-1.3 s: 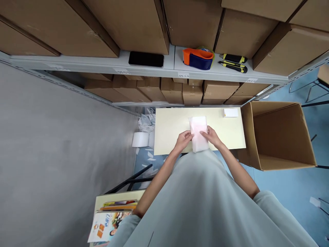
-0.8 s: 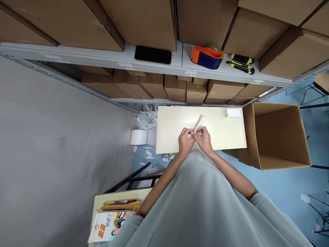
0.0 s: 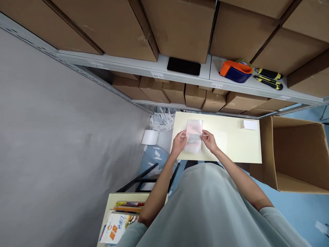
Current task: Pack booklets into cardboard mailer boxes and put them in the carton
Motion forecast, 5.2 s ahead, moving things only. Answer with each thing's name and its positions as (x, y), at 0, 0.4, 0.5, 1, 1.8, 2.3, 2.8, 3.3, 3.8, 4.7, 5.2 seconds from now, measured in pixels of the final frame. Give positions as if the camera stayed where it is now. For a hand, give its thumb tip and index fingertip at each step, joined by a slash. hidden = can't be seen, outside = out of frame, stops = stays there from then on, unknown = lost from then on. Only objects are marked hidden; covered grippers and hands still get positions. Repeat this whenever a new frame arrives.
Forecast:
pink booklet in translucent sleeve: (194, 136) (182, 125) stops
small cardboard mailer box: hidden hidden hidden hidden hidden hidden hidden hidden hidden (190, 202) (218, 148)
left hand: (186, 136)/(187, 131) (177, 127)/(177, 123) (177, 127)/(177, 123) (178, 129)/(177, 126) (191, 190)/(192, 192) outside unknown
right hand: (200, 135)/(200, 132) (186, 123)/(188, 123) (186, 123)/(187, 122) (188, 126)/(189, 126) (202, 174)/(200, 168) outside unknown

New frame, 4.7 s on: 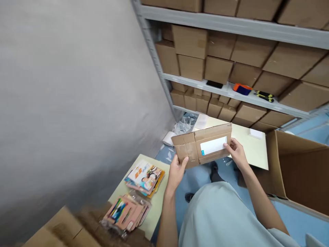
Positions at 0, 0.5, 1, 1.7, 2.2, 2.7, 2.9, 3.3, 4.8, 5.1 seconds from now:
small cardboard mailer box: (203, 145) (228, 136) (231, 140) (232, 134) (229, 134) (228, 133) (229, 133) (228, 132) (232, 132) (232, 133)
left hand: (187, 156)/(185, 155) (220, 132)/(219, 130) (224, 130)/(225, 129) (222, 131)/(225, 127) (223, 133)/(224, 131) (222, 132)/(222, 130) (221, 131)/(222, 127) (222, 130)/(223, 128) (225, 130)/(225, 132) (225, 131)/(225, 132)
right hand: (224, 143)/(223, 140) (246, 137)/(244, 138) (238, 144)/(239, 143) (242, 137)/(241, 138) (236, 136)/(237, 135) (235, 137)/(235, 136) (239, 135)/(238, 131) (238, 134)/(236, 133) (240, 133)/(239, 134) (239, 133)/(238, 135)

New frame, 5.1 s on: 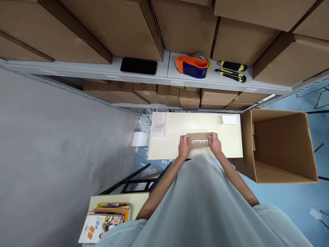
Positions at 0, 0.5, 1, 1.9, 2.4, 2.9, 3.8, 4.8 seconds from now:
orange and blue tape dispenser: (193, 67) (193, 67) (193, 67) (191, 68) (196, 117) (202, 144) (201, 148) (202, 150)
left hand: (190, 138)/(190, 138) (190, 137)/(190, 138) (189, 130)/(188, 130) (192, 83)/(191, 77) (184, 121)/(182, 115) (190, 138)/(192, 135) (189, 145)/(191, 141) (189, 146)/(187, 149)
right hand: (209, 136)/(208, 136) (209, 135)/(209, 135) (207, 129)/(209, 127) (191, 75)/(195, 69) (196, 124)/(198, 116) (202, 151)/(203, 142) (204, 158)/(204, 149) (201, 157)/(209, 154)

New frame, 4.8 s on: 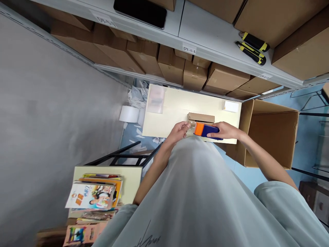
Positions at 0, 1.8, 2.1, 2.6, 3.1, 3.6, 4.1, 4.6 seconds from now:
small cardboard mailer box: (200, 121) hidden (204, 125) (212, 124) (214, 125) (216, 126) (200, 122) (198, 123)
orange and blue tape dispenser: (207, 130) (209, 129) (212, 130) (218, 128) (229, 130) (245, 132) (225, 128) (222, 125)
right hand: (206, 136)/(212, 136) (204, 134)/(212, 133) (208, 135)/(215, 132) (213, 131)/(218, 128) (224, 134)/(229, 134) (239, 136)/(246, 137) (223, 132)/(225, 130) (217, 128)/(218, 127)

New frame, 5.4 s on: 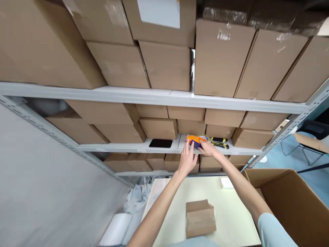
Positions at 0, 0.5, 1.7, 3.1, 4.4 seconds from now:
small cardboard mailer box: (200, 218) (200, 218) (206, 208) (205, 212) (205, 215)
left hand: (195, 154)/(194, 141) (191, 155)/(191, 146) (200, 215)/(195, 212) (193, 209)/(193, 208) (190, 220)/(188, 217)
right hand: (199, 148)/(199, 145) (195, 145)/(194, 142) (214, 213)/(213, 210) (215, 203)/(215, 209) (213, 210)/(212, 203)

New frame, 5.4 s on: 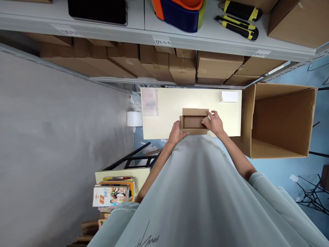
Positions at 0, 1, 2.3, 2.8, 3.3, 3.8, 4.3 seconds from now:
pink booklet in translucent sleeve: (150, 102) (150, 102) (150, 102) (149, 101) (147, 105) (181, 114) (189, 116)
left hand: (189, 133)/(182, 121) (190, 133)/(183, 121) (167, 119)/(164, 112) (147, 106)/(145, 103) (141, 107)/(143, 108) (167, 121)/(163, 112) (183, 114)/(188, 113)
right hand: (203, 122)/(206, 112) (210, 120)/(211, 124) (199, 110)/(202, 105) (154, 106)/(157, 105) (143, 101)/(148, 106) (186, 115)/(188, 115) (194, 114)/(191, 114)

